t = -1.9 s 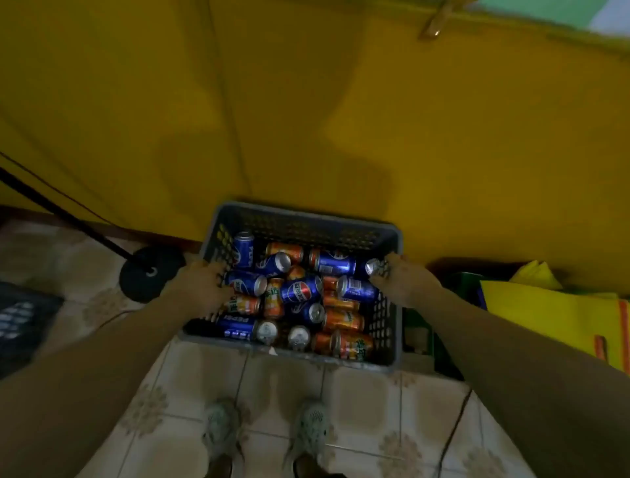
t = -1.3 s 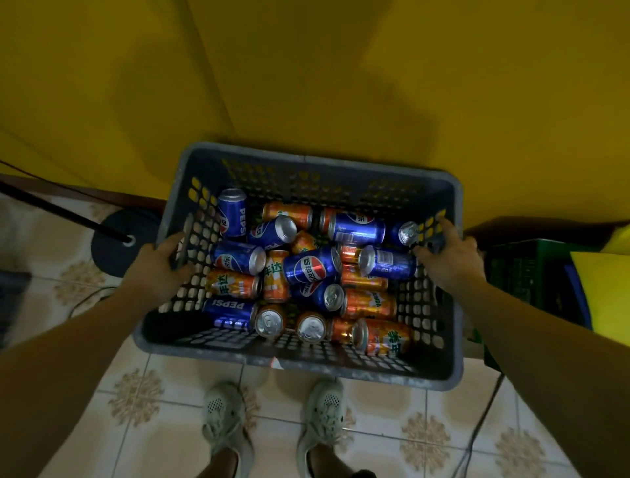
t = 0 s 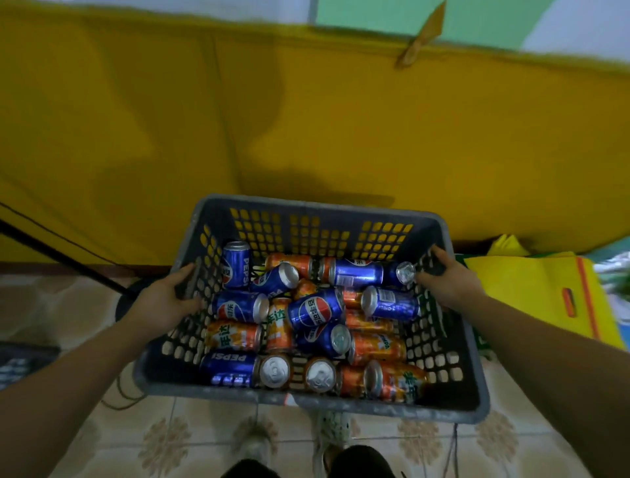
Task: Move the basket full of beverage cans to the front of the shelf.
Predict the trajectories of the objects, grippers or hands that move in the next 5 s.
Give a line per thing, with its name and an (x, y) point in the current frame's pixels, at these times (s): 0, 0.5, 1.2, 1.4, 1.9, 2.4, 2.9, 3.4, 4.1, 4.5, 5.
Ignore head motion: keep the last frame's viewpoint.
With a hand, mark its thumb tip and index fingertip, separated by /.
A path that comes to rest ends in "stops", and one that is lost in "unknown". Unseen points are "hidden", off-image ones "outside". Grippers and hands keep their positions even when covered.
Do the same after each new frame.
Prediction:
gray plastic basket: (315, 307) (381, 394) outside outside hidden hidden hidden hidden hidden hidden hidden
blue Pepsi can: (316, 309) (379, 402) outside outside hidden hidden hidden hidden hidden hidden hidden
blue Pepsi can: (325, 337) (373, 437) outside outside outside hidden hidden hidden hidden hidden hidden
orange Mirinda can: (321, 373) (348, 462) outside outside outside hidden hidden hidden hidden hidden hidden
orange Mirinda can: (396, 381) outside hidden hidden hidden hidden hidden hidden hidden hidden hidden
left hand: (203, 300)/(190, 259) (239, 303)/(243, 230) outside outside outside outside unknown
right hand: (415, 271)/(436, 245) (601, 429)/outside unknown

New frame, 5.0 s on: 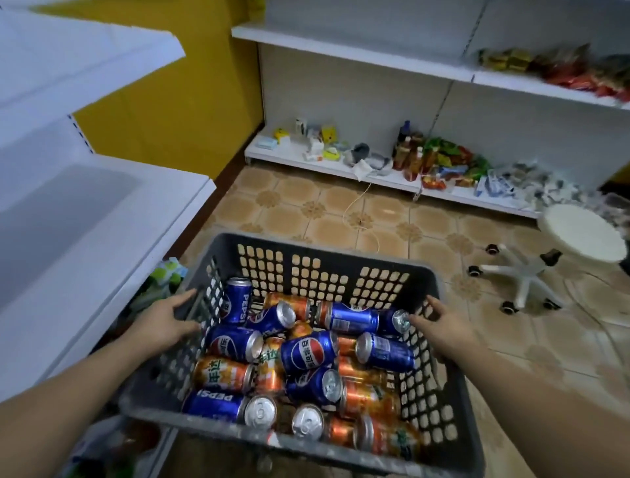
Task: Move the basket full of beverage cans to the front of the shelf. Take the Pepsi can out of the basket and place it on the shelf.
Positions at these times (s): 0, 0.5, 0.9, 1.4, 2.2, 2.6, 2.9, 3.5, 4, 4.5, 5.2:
gray plastic basket: (310, 355) (312, 313) (307, 316) (301, 338) (297, 354) stops
blue Pepsi can: (309, 352) (310, 314) (306, 317) (301, 339) (298, 349) (295, 345) (271, 323) outside outside hidden hidden
blue Pepsi can: (315, 384) (315, 335) (309, 334) (303, 355) (302, 368) stops
orange Mirinda can: (308, 421) (310, 355) (306, 351) (300, 372) (297, 385) stops
orange Mirinda can: (390, 438) (356, 358) (342, 354) (335, 371) (332, 389) stops
left hand: (202, 326)/(197, 288) (237, 300)/(231, 276) (245, 304)/(241, 284) (241, 333)/(237, 313) (277, 356)/(276, 338) (280, 361)/(276, 343) (260, 347)/(248, 319) outside outside unknown
right hand: (407, 314)/(430, 294) (376, 290)/(394, 279) (362, 297)/(376, 287) (351, 316)/(364, 307) (305, 349)/(312, 330) (295, 350)/(302, 328) (267, 327)/(275, 302) outside outside unknown

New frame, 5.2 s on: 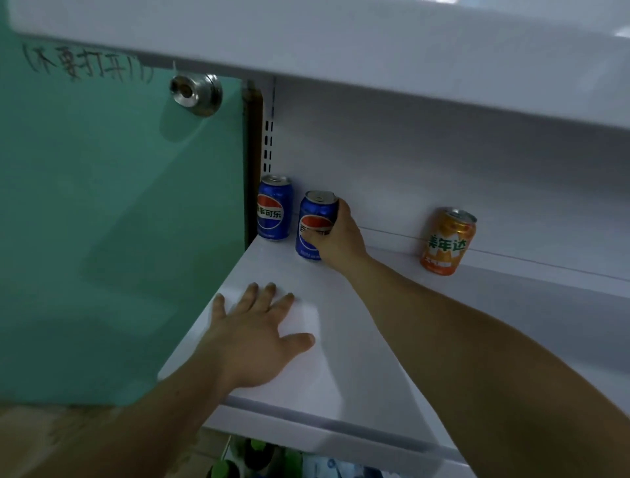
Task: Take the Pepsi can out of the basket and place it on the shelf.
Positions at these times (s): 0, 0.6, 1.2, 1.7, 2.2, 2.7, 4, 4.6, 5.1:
blue Pepsi can: (317, 225) (309, 214) stops
blue Pepsi can: outside outside outside outside outside outside hidden (548, 440) (392, 304)
left hand: (309, 329)/(293, 283) (311, 328)/(293, 284) outside unknown
right hand: (303, 233)/(325, 202) (308, 224)/(343, 201) outside unknown

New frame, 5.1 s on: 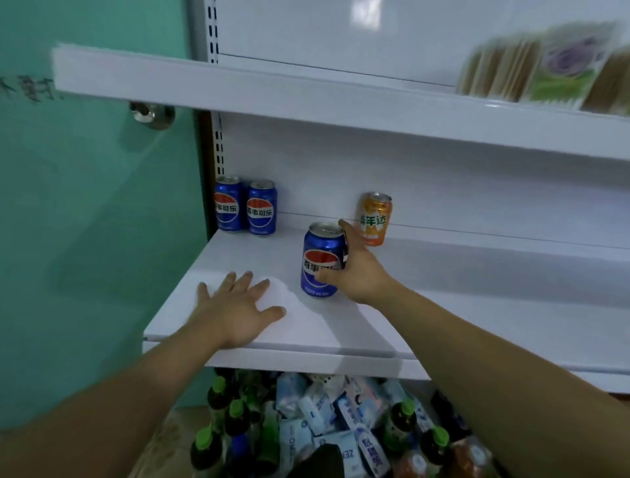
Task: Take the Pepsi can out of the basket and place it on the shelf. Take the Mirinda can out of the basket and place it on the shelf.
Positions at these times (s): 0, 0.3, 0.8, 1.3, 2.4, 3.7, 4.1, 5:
blue Pepsi can: (322, 259) (301, 230) (293, 211) stops
orange Mirinda can: hidden hidden hidden hidden hidden outside outside (543, 352)
left hand: (283, 304)/(268, 274) (281, 304)/(266, 273) (281, 305)/(265, 272) (285, 303)/(267, 274) outside outside outside (567, 402)/(538, 344)
right hand: (316, 275)/(331, 227) (293, 240)/(309, 218) (285, 217)/(306, 202) (338, 232)/(356, 216) outside outside outside (555, 316)/(577, 282)

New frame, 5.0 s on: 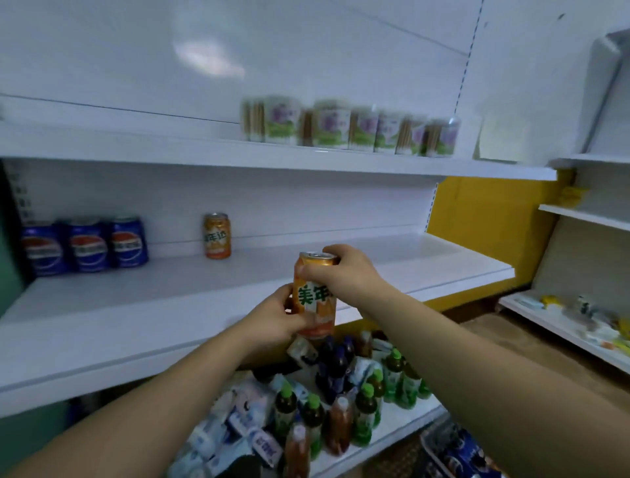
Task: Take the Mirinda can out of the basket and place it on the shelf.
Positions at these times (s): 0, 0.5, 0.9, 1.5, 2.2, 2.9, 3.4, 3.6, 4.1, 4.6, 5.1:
orange Mirinda can: (315, 294) (245, 280) (245, 260) (243, 238) stops
orange Mirinda can: outside outside outside outside outside outside outside outside outside outside (554, 406)
left hand: (323, 317)/(312, 289) (225, 321)/(212, 303) (224, 316)/(209, 295) (223, 316)/(208, 293) (225, 316)/(209, 295) (475, 412)/(461, 369) outside outside outside outside (535, 433)/(533, 398)
right hand: (299, 265)/(321, 245) (229, 267)/(252, 241) (230, 255)/(253, 228) (235, 235)/(253, 218) (243, 254)/(262, 239) (509, 361)/(531, 341) outside outside outside outside (559, 417)/(580, 385)

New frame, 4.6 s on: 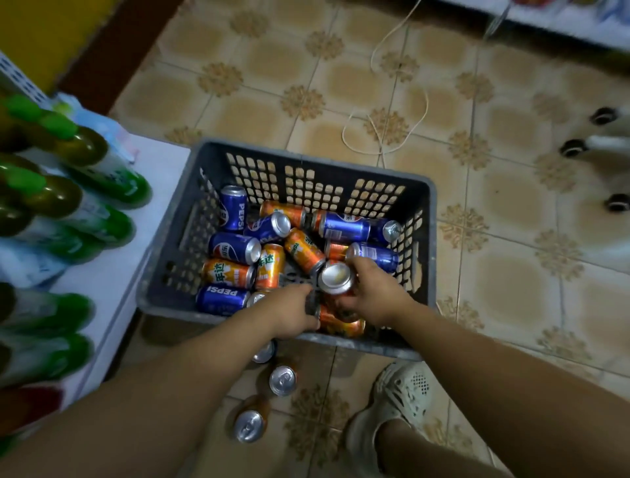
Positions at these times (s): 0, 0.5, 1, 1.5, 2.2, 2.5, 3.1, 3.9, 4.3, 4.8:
orange Mirinda can: (339, 289) (127, 250) hidden hidden hidden hidden hidden hidden hidden hidden
left hand: (322, 324)/(317, 295) (171, 336)/(109, 211) unknown
right hand: (333, 301)/(341, 256) (137, 329)/(202, 12) unknown

